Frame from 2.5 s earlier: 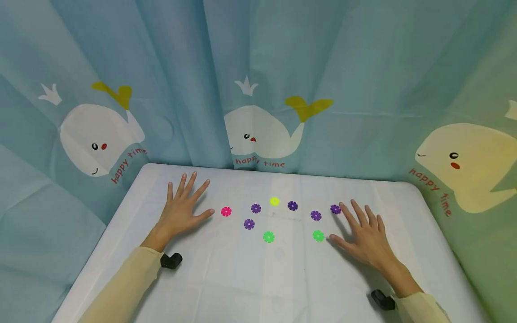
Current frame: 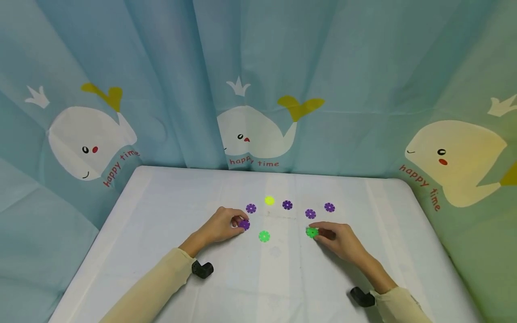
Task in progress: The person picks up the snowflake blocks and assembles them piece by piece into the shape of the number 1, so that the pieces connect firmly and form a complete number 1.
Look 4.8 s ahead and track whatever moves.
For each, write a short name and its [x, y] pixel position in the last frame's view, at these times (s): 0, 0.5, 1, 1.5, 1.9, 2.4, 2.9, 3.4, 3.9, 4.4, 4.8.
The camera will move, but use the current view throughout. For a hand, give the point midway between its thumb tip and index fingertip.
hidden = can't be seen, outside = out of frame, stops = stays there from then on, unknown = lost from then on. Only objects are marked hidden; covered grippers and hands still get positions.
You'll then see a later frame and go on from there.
purple snowflake block: [244, 224] [251, 221] [259, 219] [262, 219] [262, 220] [262, 222] [262, 226] stops
green snowflake block: [312, 232] [309, 230] [294, 223] [277, 221] [273, 223] [272, 226] [271, 229] [271, 231] [271, 232] [272, 230] [268, 229]
left hand: [256, 226] [262, 223] [269, 221] [272, 221] [273, 222] [273, 224] [273, 229] [273, 231] [273, 233] [274, 230] [272, 228]
right hand: [324, 233] [321, 231] [306, 224] [289, 223] [285, 224] [282, 226] [282, 230] [281, 232] [280, 234] [282, 231] [292, 225]

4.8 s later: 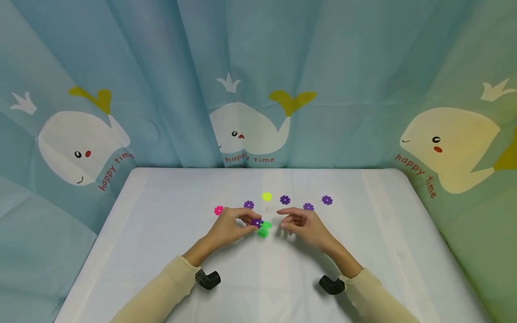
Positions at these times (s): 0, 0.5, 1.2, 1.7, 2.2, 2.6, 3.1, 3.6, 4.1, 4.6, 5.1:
purple snowflake block: [327, 200] [327, 200] [327, 200] [328, 203] [326, 203] [320, 208] [299, 214] [288, 218] [274, 220] stops
right hand: [289, 220] [310, 213] [339, 199] [340, 202] [339, 204] [332, 209] [311, 212] [299, 220] [285, 221] stops

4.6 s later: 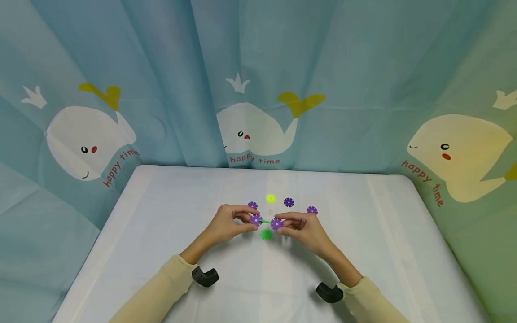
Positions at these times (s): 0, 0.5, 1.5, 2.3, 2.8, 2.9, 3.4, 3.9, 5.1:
green snowflake block: [266, 222] [265, 222] [266, 227] [265, 228] [267, 227] [266, 227] [265, 229] [264, 230] [261, 231]
purple snowflake block: [276, 223] [276, 224] [275, 229] [274, 230] [275, 227] [275, 227] [274, 229] [273, 231] [269, 233]
left hand: [268, 222] [268, 224] [270, 227] [270, 228] [272, 227] [272, 227] [276, 227] [278, 235] [274, 230]

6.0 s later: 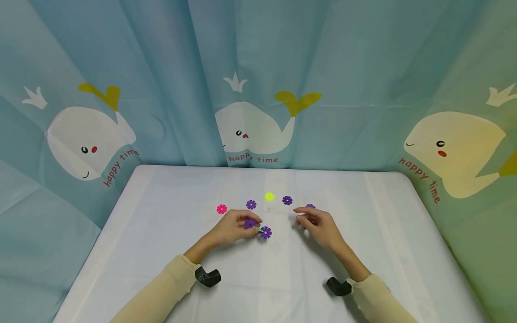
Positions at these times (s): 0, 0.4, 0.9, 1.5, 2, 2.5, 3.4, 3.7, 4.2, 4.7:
green snowflake block: [258, 229] [256, 225] [254, 224] [254, 223] [253, 223] [251, 223] [248, 222] [249, 221] [250, 219] [252, 217]
purple snowflake block: [266, 232] [263, 226] [261, 227] [261, 227] [261, 224] [260, 224] [257, 223] [258, 222] [258, 219] [261, 217]
purple snowflake block: [310, 207] [310, 207] [310, 207] [310, 207] [310, 207] [310, 207] [311, 210] [309, 211] [306, 211] [287, 217]
right hand: [307, 216] [308, 217] [308, 218] [309, 219] [309, 220] [309, 221] [322, 210] [320, 213] [317, 213] [299, 218]

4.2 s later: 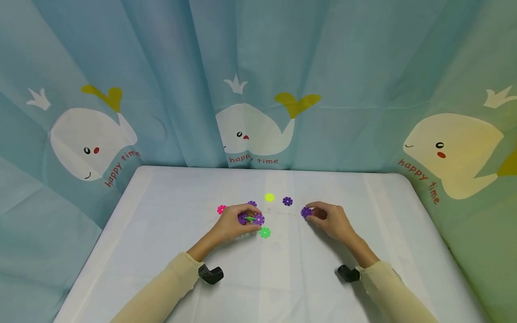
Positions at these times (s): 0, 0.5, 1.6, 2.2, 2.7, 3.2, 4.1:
purple snowflake block: [306, 212] [287, 218] [270, 222] [268, 224] [267, 223] [268, 222] [271, 222]
right hand: [317, 214] [299, 218] [282, 222] [282, 226] [281, 225] [280, 223] [285, 225]

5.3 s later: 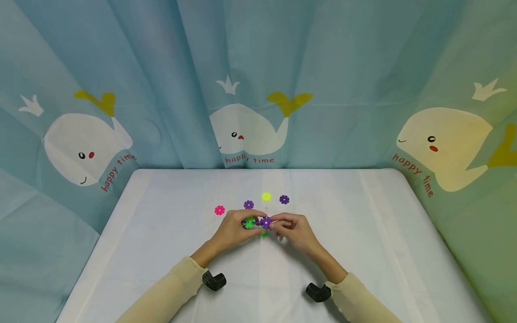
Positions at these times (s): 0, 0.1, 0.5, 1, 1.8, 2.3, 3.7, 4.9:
purple snowflake block: [243, 223] [243, 224] [236, 222] [231, 223] [232, 222] [232, 219] [237, 215] [237, 217]
green snowflake block: [250, 223] [249, 224] [241, 222] [236, 224] [238, 222] [237, 220] [242, 216] [243, 217]
purple snowflake block: [258, 223] [258, 223] [249, 222] [245, 222] [246, 221] [246, 219] [251, 216] [251, 217]
purple snowflake block: [266, 223] [265, 223] [258, 221] [253, 221] [254, 220] [255, 218] [260, 215] [260, 218]
dark purple snowflake block: [284, 199] [284, 199] [284, 199] [284, 199] [284, 203] [282, 205] [270, 214] [269, 217]
left hand: [276, 225] [275, 225] [268, 224] [263, 223] [265, 223] [264, 220] [270, 218] [270, 221]
right hand: [280, 225] [279, 225] [287, 215] [295, 199] [294, 204] [292, 205] [281, 216] [280, 219]

